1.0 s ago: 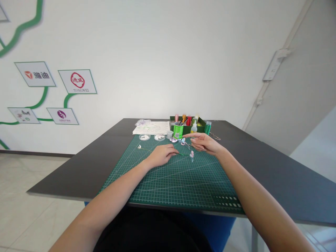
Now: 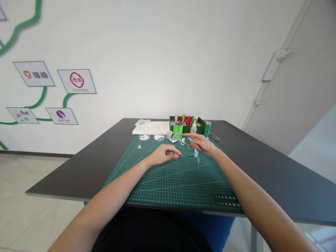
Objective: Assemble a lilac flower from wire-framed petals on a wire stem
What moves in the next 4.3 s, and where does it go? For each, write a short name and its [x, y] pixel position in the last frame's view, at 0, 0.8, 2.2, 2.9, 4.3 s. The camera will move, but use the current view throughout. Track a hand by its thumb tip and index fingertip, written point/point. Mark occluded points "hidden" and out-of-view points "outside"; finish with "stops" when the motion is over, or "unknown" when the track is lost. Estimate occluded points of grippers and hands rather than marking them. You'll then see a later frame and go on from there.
lilac flower on green wire stem: [188, 155] [184, 142] [177, 139] [177, 137] [170, 133]
left hand: [180, 157]/[182, 156] [178, 149]/[178, 146] [173, 143]/[173, 139] [172, 143]/[173, 140] [168, 139]/[167, 136]
right hand: [188, 139]/[182, 135] [181, 148]/[175, 145] [177, 153]/[173, 154] [177, 153]/[174, 154] [176, 156]/[171, 156]

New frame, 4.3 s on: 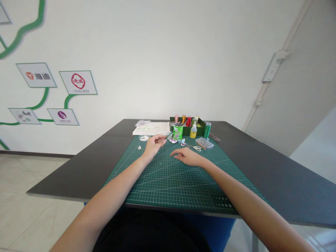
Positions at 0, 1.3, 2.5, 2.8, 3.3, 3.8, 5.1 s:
lilac flower on green wire stem: [169, 134] [169, 134] [170, 134] [170, 134] [170, 139] [173, 146] [177, 156]
left hand: [167, 141]/[167, 138] [167, 141]/[166, 137] [166, 140]/[166, 138] [166, 141]/[166, 138] [165, 144]/[166, 141] [167, 149]/[169, 147] [171, 155]/[174, 155]
right hand: [176, 157]/[171, 157] [172, 159]/[169, 160] [171, 160]/[168, 161] [169, 161]/[167, 163] [168, 162]/[165, 164] [170, 159]/[165, 160] [178, 149]/[170, 145]

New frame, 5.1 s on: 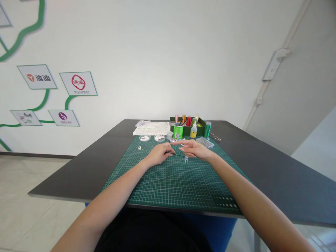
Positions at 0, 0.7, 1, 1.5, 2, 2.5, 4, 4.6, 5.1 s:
lilac flower on green wire stem: [178, 156] [180, 158] [183, 160] [184, 158] [185, 155] [185, 151] [163, 126] [161, 126] [165, 128]
left hand: [172, 154]/[175, 155] [173, 157]/[176, 156] [176, 159]/[177, 158] [177, 158]/[176, 156] [178, 156]/[178, 152] [177, 153]/[177, 151] [161, 136]/[160, 133] [160, 136]/[158, 132] [163, 138]/[161, 134]
right hand: [179, 149]/[171, 145] [182, 147]/[174, 142] [182, 146]/[174, 142] [183, 146]/[175, 142] [181, 148]/[175, 144] [180, 151]/[174, 147] [189, 140]/[185, 140] [195, 137]/[192, 136] [203, 136]/[202, 132]

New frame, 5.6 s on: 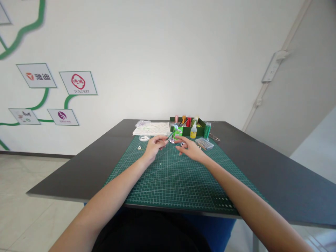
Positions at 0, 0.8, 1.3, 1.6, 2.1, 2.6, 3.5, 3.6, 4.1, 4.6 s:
lilac flower on green wire stem: [171, 134] [176, 137] [175, 137] [175, 137] [174, 137] [174, 140] [173, 142] [173, 143] [175, 147] [177, 153]
left hand: [169, 142]/[167, 139] [172, 145]/[172, 141] [171, 144]/[171, 141] [170, 144]/[170, 140] [169, 143]/[170, 140] [169, 144]/[169, 142] [167, 145]/[169, 144] [167, 145]/[169, 144] [166, 147]/[171, 147] [169, 151]/[173, 152]
right hand: [176, 148]/[174, 138] [171, 150]/[168, 144] [173, 148]/[169, 148] [174, 147]/[169, 145] [175, 148]/[169, 147] [175, 148]/[170, 148] [177, 146]/[171, 143] [177, 145]/[171, 143] [180, 144]/[173, 142] [184, 141]/[177, 138]

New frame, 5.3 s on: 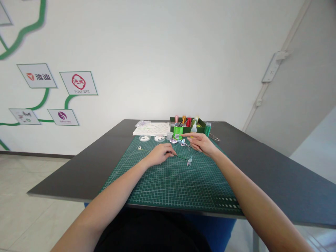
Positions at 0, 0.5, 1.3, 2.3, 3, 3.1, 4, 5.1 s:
lilac flower on green wire stem: [182, 158] [185, 158] [186, 149] [184, 145] [183, 145] [183, 145] [177, 135] [167, 128]
left hand: [174, 155]/[177, 156] [176, 156]/[179, 156] [175, 149]/[177, 149] [175, 147]/[177, 146] [174, 147]/[178, 145] [174, 146]/[178, 145] [170, 141]/[171, 138] [164, 137]/[164, 133]
right hand: [188, 139]/[181, 136] [187, 139]/[181, 137] [185, 143]/[181, 143] [187, 148]/[181, 145] [184, 147]/[181, 146] [184, 147]/[181, 146] [193, 141]/[190, 141] [214, 138]/[214, 136]

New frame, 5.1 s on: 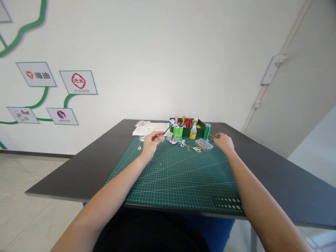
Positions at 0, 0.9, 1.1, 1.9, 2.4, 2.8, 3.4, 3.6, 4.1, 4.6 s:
lilac flower on green wire stem: [168, 128] [183, 140] [183, 141] [182, 140] [181, 139] [180, 140] [180, 137] [179, 137] [179, 140] [177, 144]
left hand: [164, 137]/[165, 133] [175, 146]/[177, 143] [176, 147]/[178, 144] [176, 146]/[178, 141] [174, 145]/[176, 141] [174, 144]/[176, 141] [174, 143]/[175, 140] [172, 143]/[174, 140] [171, 144]/[174, 142] [171, 147]/[176, 147]
right hand: [214, 139]/[214, 136] [173, 154]/[170, 137] [173, 152]/[170, 137] [175, 147]/[172, 145] [176, 145]/[172, 144] [176, 145]/[173, 145] [176, 145]/[171, 144] [176, 147]/[170, 144] [177, 149]/[171, 145] [177, 149]/[171, 149]

